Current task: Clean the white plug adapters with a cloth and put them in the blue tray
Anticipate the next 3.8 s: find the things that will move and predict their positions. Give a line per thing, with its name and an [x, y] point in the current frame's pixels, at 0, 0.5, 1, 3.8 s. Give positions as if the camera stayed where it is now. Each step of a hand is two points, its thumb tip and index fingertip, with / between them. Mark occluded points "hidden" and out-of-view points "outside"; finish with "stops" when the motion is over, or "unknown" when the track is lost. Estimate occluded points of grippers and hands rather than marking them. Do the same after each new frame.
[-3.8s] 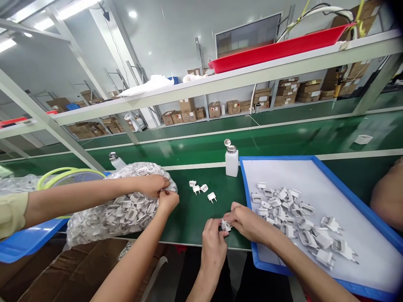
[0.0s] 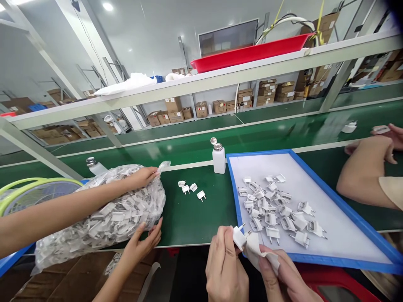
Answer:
white plug adapter: [239, 237] [240, 233] [248, 238] [238, 212]
left hand: [149, 226]/[156, 228] [148, 227]/[157, 231] [237, 243]/[239, 229] [245, 214]/[244, 211]

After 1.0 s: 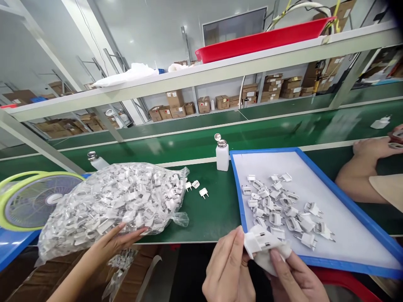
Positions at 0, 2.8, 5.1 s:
white plug adapter: [256, 241] [244, 212] hidden
left hand: [242, 245]/[247, 233] [251, 215]/[249, 211] [299, 214]/[295, 203]

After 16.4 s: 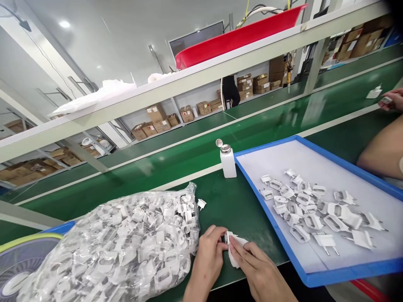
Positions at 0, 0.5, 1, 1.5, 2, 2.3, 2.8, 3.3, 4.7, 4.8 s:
white cleaning cloth: [236, 249] [233, 238] [235, 251] [233, 237] [237, 251] [234, 250] [234, 241] [238, 255] [246, 266] [252, 271]
right hand: [248, 261]/[226, 240] [243, 251]/[224, 236] [248, 266]/[226, 249] [236, 237]/[236, 255] [244, 270]/[226, 248] [245, 263]/[225, 245] [241, 250]/[225, 245] [248, 274]/[228, 250] [260, 284]/[234, 265] [261, 289]/[240, 267]

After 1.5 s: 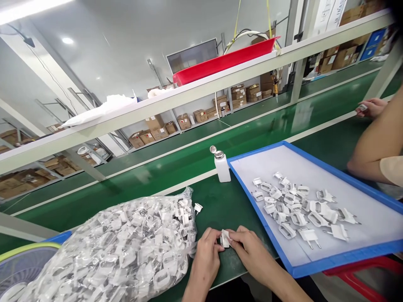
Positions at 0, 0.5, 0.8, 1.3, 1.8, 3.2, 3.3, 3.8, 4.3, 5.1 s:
white cleaning cloth: [228, 237] [233, 251] [230, 250] [230, 241] [233, 255] [240, 264] [245, 268] [228, 248] [234, 228] [229, 234]
right hand: [230, 237]/[232, 255] [240, 269]/[222, 249] [240, 262]/[221, 245] [236, 250]/[221, 246] [243, 272]/[224, 251] [253, 280]/[229, 264] [255, 284]/[234, 264] [241, 262]/[222, 244] [241, 246]/[228, 226] [233, 243]/[220, 240]

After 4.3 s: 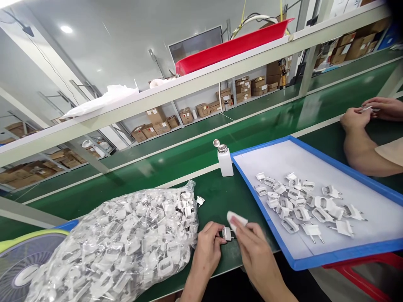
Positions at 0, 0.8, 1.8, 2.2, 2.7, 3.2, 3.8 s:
white cleaning cloth: [236, 221] [231, 226] [262, 277] [267, 260] [265, 248] [233, 235] [237, 243]
white plug adapter: [227, 233] [226, 233] [233, 238] [233, 243] [231, 240] stops
left hand: [216, 240]/[229, 232] [217, 239]/[229, 235] [232, 244]/[235, 237] [234, 243]/[232, 251] [227, 246]/[227, 224] [227, 246]/[233, 239] [221, 248]/[232, 240]
right hand: [243, 238]/[230, 219] [235, 234]/[221, 232] [269, 267]/[255, 263] [275, 253]/[265, 247] [268, 243]/[257, 238] [241, 243]/[228, 242] [248, 259]/[227, 240]

